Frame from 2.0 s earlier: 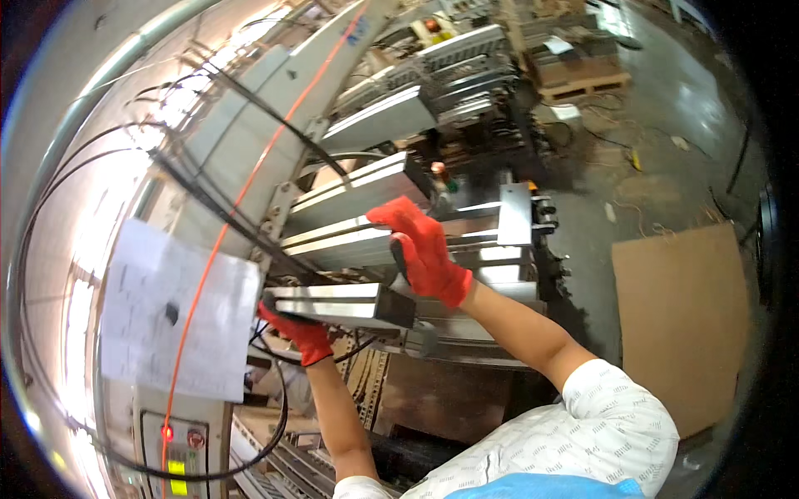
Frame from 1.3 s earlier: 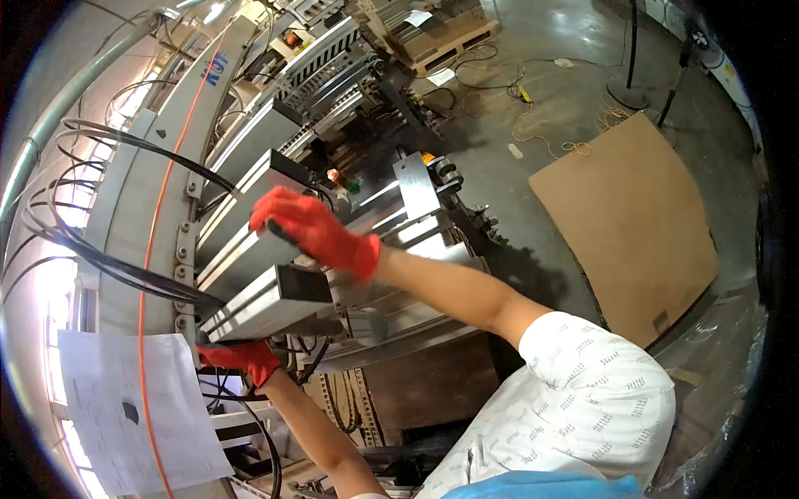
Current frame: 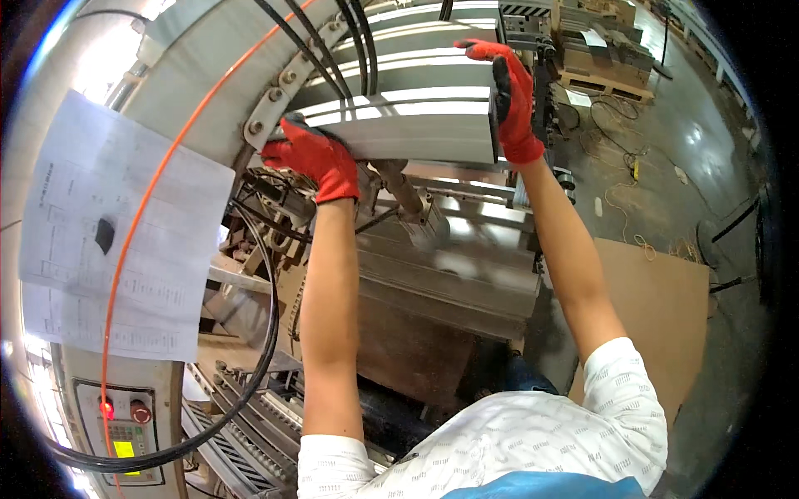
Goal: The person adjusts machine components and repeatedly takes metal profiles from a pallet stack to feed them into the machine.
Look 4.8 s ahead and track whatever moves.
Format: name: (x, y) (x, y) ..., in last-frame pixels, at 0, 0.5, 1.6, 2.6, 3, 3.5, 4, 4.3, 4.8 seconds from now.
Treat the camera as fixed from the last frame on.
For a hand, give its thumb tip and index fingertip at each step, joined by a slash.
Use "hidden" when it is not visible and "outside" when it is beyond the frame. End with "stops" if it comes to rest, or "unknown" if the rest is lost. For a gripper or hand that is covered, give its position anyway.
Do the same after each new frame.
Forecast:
grey clamp arm with black end cap: (399, 127) (382, 160) (389, 146) (374, 144) (373, 141) (381, 128) (410, 91) stops
grey aluminium clamp arm: (402, 77) (419, 78) (419, 78) (419, 78) (419, 78) (419, 78) (419, 50) stops
grey aluminium clamp arm: (406, 44) (406, 44) (406, 44) (415, 42) (413, 36) (426, 27) stops
left hand: (282, 118)/(261, 138) (271, 142)/(257, 136) (278, 131)/(274, 123) (268, 146)/(260, 137) (266, 138)/(261, 129) (284, 131)/(275, 123) (313, 89)/(295, 105) (317, 87)/(300, 90) (312, 79)/(329, 82)
right hand: (502, 60)/(472, 57) (474, 37)/(510, 2) (449, 42)/outside (442, 53)/(479, 26) (450, 34)/(485, 14) (496, 19)/(497, 8) (475, 27)/(479, 22) (476, 26)/(477, 29) (487, 30)/(482, 33)

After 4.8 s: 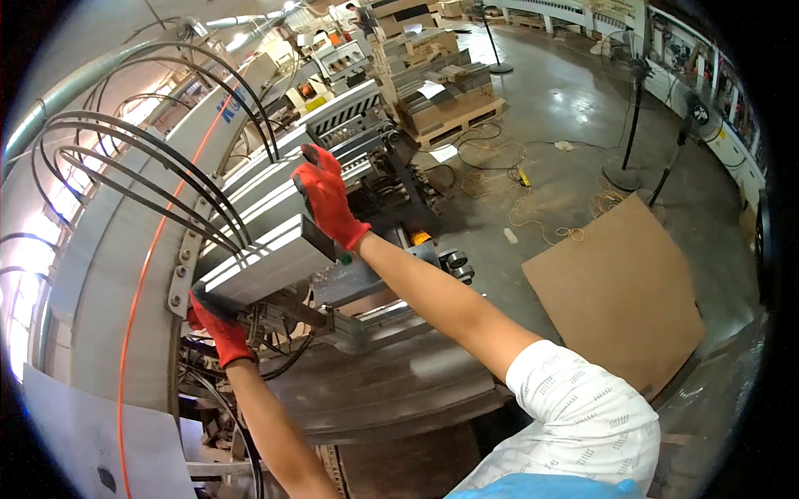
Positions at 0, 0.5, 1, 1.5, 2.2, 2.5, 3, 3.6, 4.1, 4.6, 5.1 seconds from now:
grey clamp arm with black end cap: (265, 266) (267, 264) (269, 261) (264, 260) (246, 282) stops
grey aluminium clamp arm: (256, 230) (258, 229) (270, 230) (269, 220) (240, 255) stops
grey aluminium clamp arm: (253, 202) (256, 203) (268, 206) (268, 191) (239, 216) stops
loop of black air hoses: (250, 449) (250, 449) (250, 449) (250, 449) (250, 449) (250, 449) (250, 449) (94, 483) hidden hidden hidden
left hand: (194, 284)/(209, 281) (196, 284)/(209, 282) (189, 287)/(205, 278) (190, 286)/(207, 278) outside outside (504, 489)/(486, 488) outside (491, 493)/(473, 493) (506, 496)/(489, 498) outside
right hand: (299, 179)/(300, 182) (298, 176)/(298, 170) (298, 167)/(298, 168) (291, 178)/(294, 171) (357, 235)/(352, 221) (447, 403)/(440, 392) (363, 474)/(341, 460) (224, 434)/(217, 428) (232, 280)/(208, 269) (234, 253)/(215, 236) (423, 387)/(422, 371)

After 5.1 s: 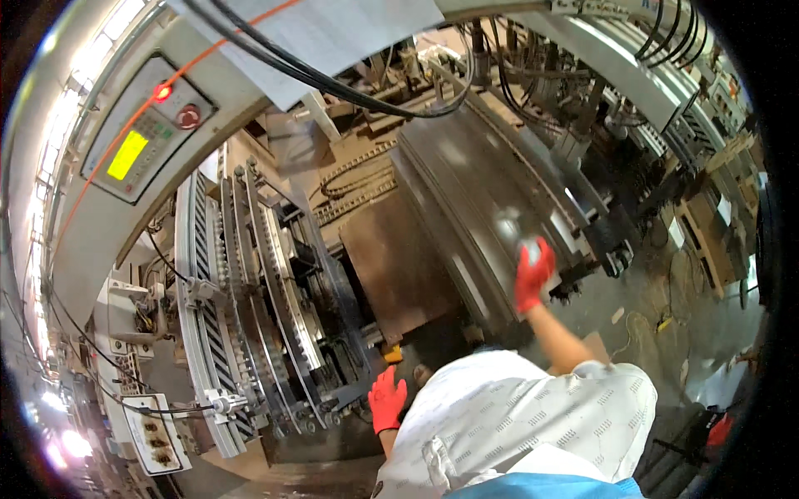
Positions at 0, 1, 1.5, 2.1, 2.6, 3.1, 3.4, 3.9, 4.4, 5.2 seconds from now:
long narrow grey-brown strip: hidden hidden hidden hidden hidden hidden hidden hidden outside (284, 412)
left hand: (404, 384)/(393, 370) (410, 383)/(402, 369) (466, 305)/(459, 295) (506, 274)/(491, 275) (442, 311)/(421, 307) outside unknown
right hand: (528, 248)/(542, 243) (523, 296)/(536, 289) (532, 203)/(548, 197) (530, 204)/(544, 198) (503, 226)/(502, 213) (364, 354)/(350, 349) (313, 460)/(299, 458) outside (281, 385)/(283, 391) (258, 341)/(254, 329)

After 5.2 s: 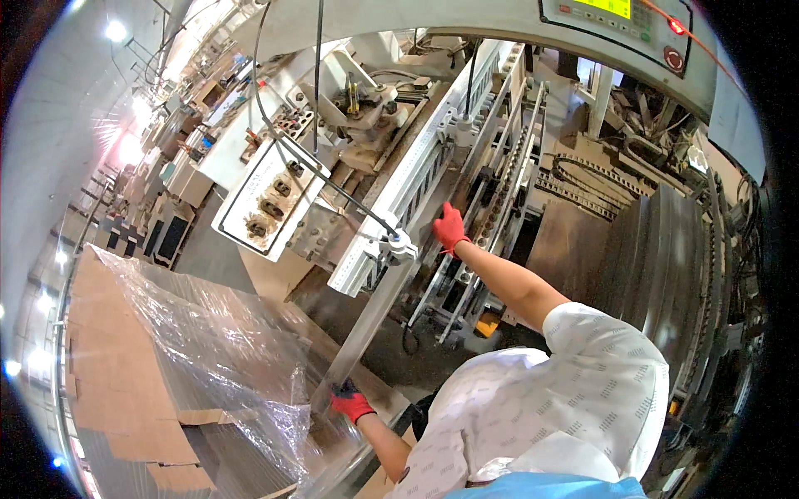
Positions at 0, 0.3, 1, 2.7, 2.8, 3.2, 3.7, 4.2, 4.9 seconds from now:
long narrow grey-brown strip: (390, 289) (398, 283) (400, 271) (406, 248) (405, 248) (410, 256) (565, 254) (625, 286) hidden
left hand: (344, 388)/(337, 383) (344, 378)/(340, 373) (357, 374)/(352, 371) (346, 377)/(325, 363) (345, 376)/(325, 361) (364, 384)/(348, 367) (494, 367)/(486, 337) (494, 400)/(496, 374) (317, 443)/(293, 451)
right hand: (438, 219)/(443, 206) (448, 217)/(449, 202) (448, 216)/(447, 200) (445, 274)/(443, 270) (442, 280)/(440, 276) (427, 346)/(423, 335) (521, 289)/(552, 281) (614, 300)/(634, 295) (552, 320)/(551, 315)

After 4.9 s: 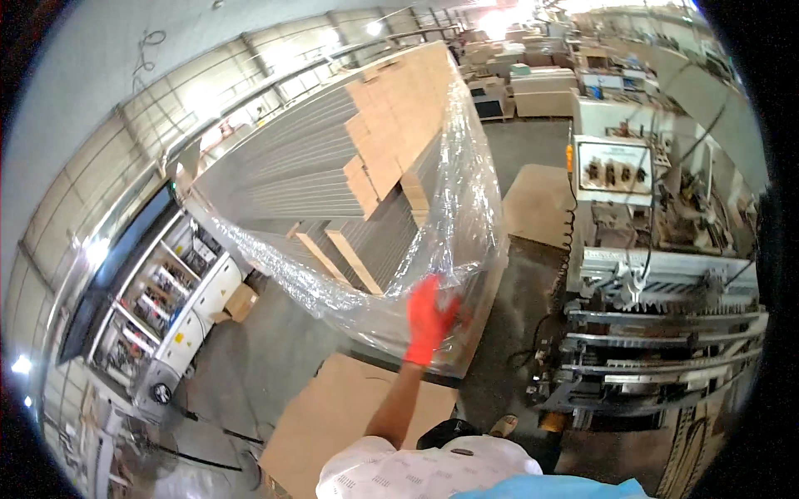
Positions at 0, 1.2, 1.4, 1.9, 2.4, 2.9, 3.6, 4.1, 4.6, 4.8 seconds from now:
long narrow grey-brown strip: hidden (406, 247) (479, 296) (587, 348) (595, 316) (596, 311) (587, 309) (598, 307) (619, 309) (624, 314)
left hand: (453, 298)/(439, 279) (488, 304)/(452, 275) (441, 273)/(424, 250) (448, 313)/(452, 308) (455, 296)/(459, 293) (466, 290)/(464, 284) (463, 292)/(464, 285) (471, 290)/(464, 278) (506, 302)/(508, 285) (528, 309)/(533, 293)
right hand: (586, 469)/(589, 466) (545, 365)/(540, 355) (624, 386)/(618, 380) (646, 352)/(647, 358) (623, 319)/(639, 326) (628, 325)/(638, 324) (629, 328)/(638, 325) (627, 325)/(634, 323) (615, 335)/(620, 332) (616, 333)/(621, 331)

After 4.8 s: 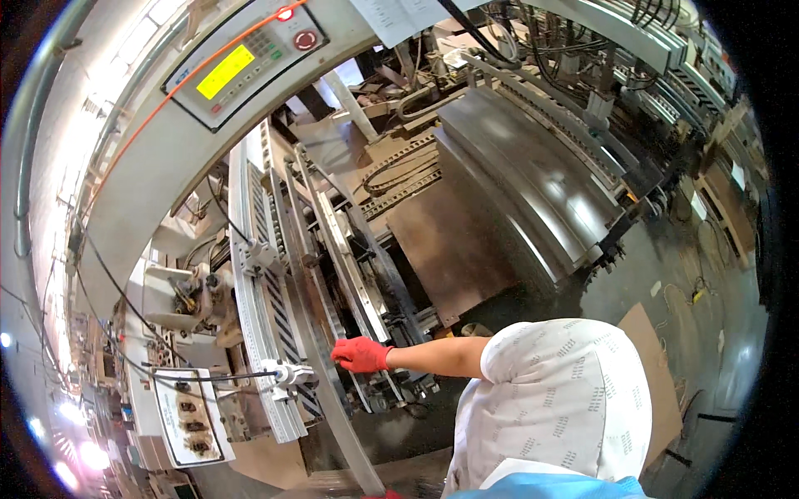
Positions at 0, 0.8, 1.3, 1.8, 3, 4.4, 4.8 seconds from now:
long narrow grey-brown strip: (320, 362) (310, 339) (337, 279) hidden (506, 217) (548, 159) (552, 152)
left hand: (369, 457)/(351, 460) (384, 381)/(368, 375) (415, 330)/(403, 322) (444, 297)/(436, 288) (538, 255)/(530, 257) (591, 193)/(574, 182) (588, 194)/(572, 183)
right hand: (341, 364)/(337, 359) (424, 331)/(416, 323) (636, 190)/(640, 206) (667, 223)/(663, 218) (636, 189)/(634, 190) (615, 232)/(616, 214) (611, 227)/(609, 215)

